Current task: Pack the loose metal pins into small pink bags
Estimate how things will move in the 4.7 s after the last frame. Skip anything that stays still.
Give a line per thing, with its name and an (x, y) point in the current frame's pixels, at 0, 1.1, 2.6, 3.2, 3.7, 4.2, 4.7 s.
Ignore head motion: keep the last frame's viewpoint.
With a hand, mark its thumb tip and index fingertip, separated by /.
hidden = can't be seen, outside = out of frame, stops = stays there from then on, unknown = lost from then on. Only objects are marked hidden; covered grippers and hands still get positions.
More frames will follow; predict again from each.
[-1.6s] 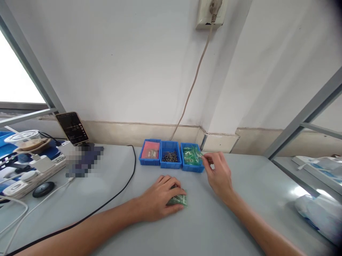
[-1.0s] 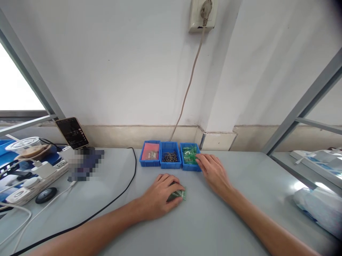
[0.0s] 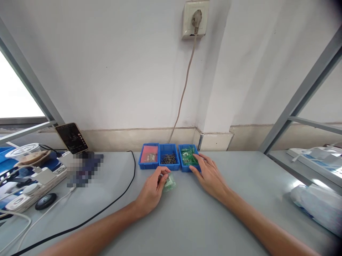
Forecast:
small green bag of metal parts: (169, 183) (178, 178) (175, 179) (176, 179) (178, 183) (176, 182) (175, 183)
left hand: (167, 174)/(169, 174) (172, 183)/(172, 168) (173, 183)/(174, 173) (171, 182)/(174, 172) (171, 185)/(177, 178) (169, 183)/(173, 176) (169, 182)/(172, 177)
right hand: (191, 166)/(192, 155) (183, 174)/(186, 183) (179, 182)/(184, 191) (179, 183)/(184, 188) (182, 186)/(187, 190) (178, 186)/(181, 190) (179, 186)/(181, 190)

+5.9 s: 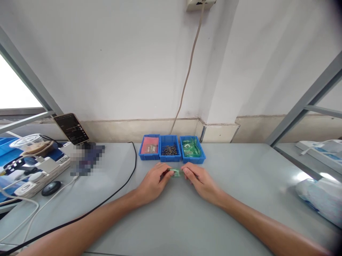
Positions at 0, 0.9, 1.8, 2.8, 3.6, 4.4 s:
small green bag of metal parts: (177, 172) (192, 151) hidden hidden hidden hidden
left hand: (173, 172)/(173, 176) (171, 172)/(172, 177) (160, 142)/(163, 140) unknown
right hand: (184, 169)/(183, 178) (203, 154)/(197, 152) (194, 161)/(192, 155) (196, 158)/(197, 149) stops

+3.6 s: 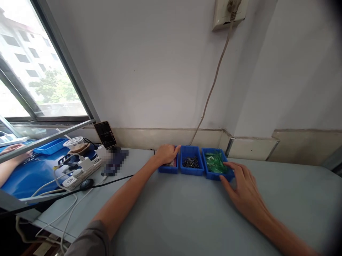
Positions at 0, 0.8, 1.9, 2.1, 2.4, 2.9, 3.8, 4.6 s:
stack of pink bags: (171, 162) (169, 155) (165, 198) (166, 201) (161, 201) (160, 199) (158, 184) (158, 184)
left hand: (181, 146)/(174, 155) (177, 140)/(170, 147) (180, 203)/(180, 181) (167, 232)/(181, 193) (161, 221)/(172, 194) (162, 219)/(172, 192) (160, 186)/(165, 164) (185, 171)/(188, 163)
right hand: (223, 175)/(224, 164) (224, 175)/(224, 165) (224, 175)/(224, 165) (224, 175)/(224, 165) (224, 175)/(224, 165) (224, 175)/(224, 165) (223, 175)/(227, 161) (215, 184)/(206, 172)

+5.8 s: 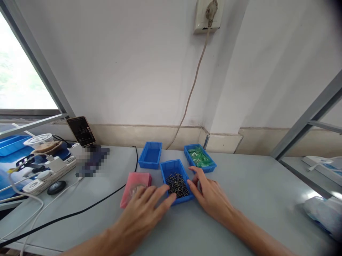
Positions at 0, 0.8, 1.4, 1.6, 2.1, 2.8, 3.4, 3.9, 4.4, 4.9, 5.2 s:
blue plastic bin: (176, 181) (179, 178) (182, 171) (181, 166) (180, 164) (178, 164) (183, 157) (185, 154) (186, 154) (174, 156) (173, 157)
pile of metal pins: (177, 185) (181, 183) (184, 179) (180, 174) (179, 174) (175, 188) (176, 192) (176, 193) (170, 193) stops
left hand: (158, 207)/(174, 194) (153, 208)/(159, 184) (188, 220)/(189, 199) (184, 212)/(183, 190) (182, 209)/(184, 191) (181, 208)/(184, 189) (181, 208)/(183, 186) (180, 204)/(186, 186) (179, 162)/(180, 162) (174, 163)/(171, 162) (167, 165)/(168, 164)
right hand: (189, 180)/(189, 172) (193, 180)/(198, 188) (195, 177)/(192, 169) (192, 179)/(191, 165) (190, 178)/(192, 160) (188, 181)/(188, 161) (192, 176)/(196, 157) (199, 169)/(202, 160) (203, 164)/(200, 161) (201, 168)/(198, 166) (205, 167)/(202, 168)

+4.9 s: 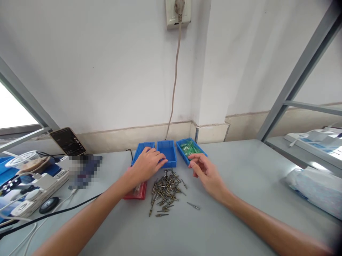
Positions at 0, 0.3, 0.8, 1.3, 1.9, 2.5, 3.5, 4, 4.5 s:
blue plastic bin: (191, 151) (191, 151) (188, 152) (186, 153) stops
left hand: (166, 160)/(164, 160) (160, 163)/(162, 162) (159, 164)/(158, 158) (161, 164)/(160, 158) (140, 162)/(141, 153) (139, 163)/(142, 154) (138, 162)/(139, 151) stops
right hand: (192, 161)/(190, 160) (195, 159)/(194, 161) (192, 161)/(188, 156) (190, 162)/(184, 153) (195, 162)/(180, 145) (196, 163)/(180, 149) (194, 162)/(185, 153) (192, 161)/(183, 151) (188, 160)/(182, 150)

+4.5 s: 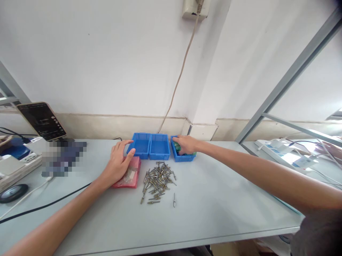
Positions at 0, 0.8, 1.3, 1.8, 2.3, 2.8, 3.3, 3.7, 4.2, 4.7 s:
bunch of green bags: (183, 148) (185, 135) (194, 179) (192, 181) (192, 185) stops
small green bag of metal parts: hidden (178, 146) (178, 146) (178, 146) (178, 146) (178, 146) (178, 146) (181, 136) (184, 167) hidden
right hand: (179, 154)/(175, 144) (181, 137)/(178, 131) (188, 172)/(187, 163) (191, 177)/(189, 159) (194, 187)/(190, 165) (188, 148)/(181, 144) (177, 152)/(176, 145) (180, 141)/(178, 136) (177, 157)/(174, 152) (180, 154)/(178, 151)

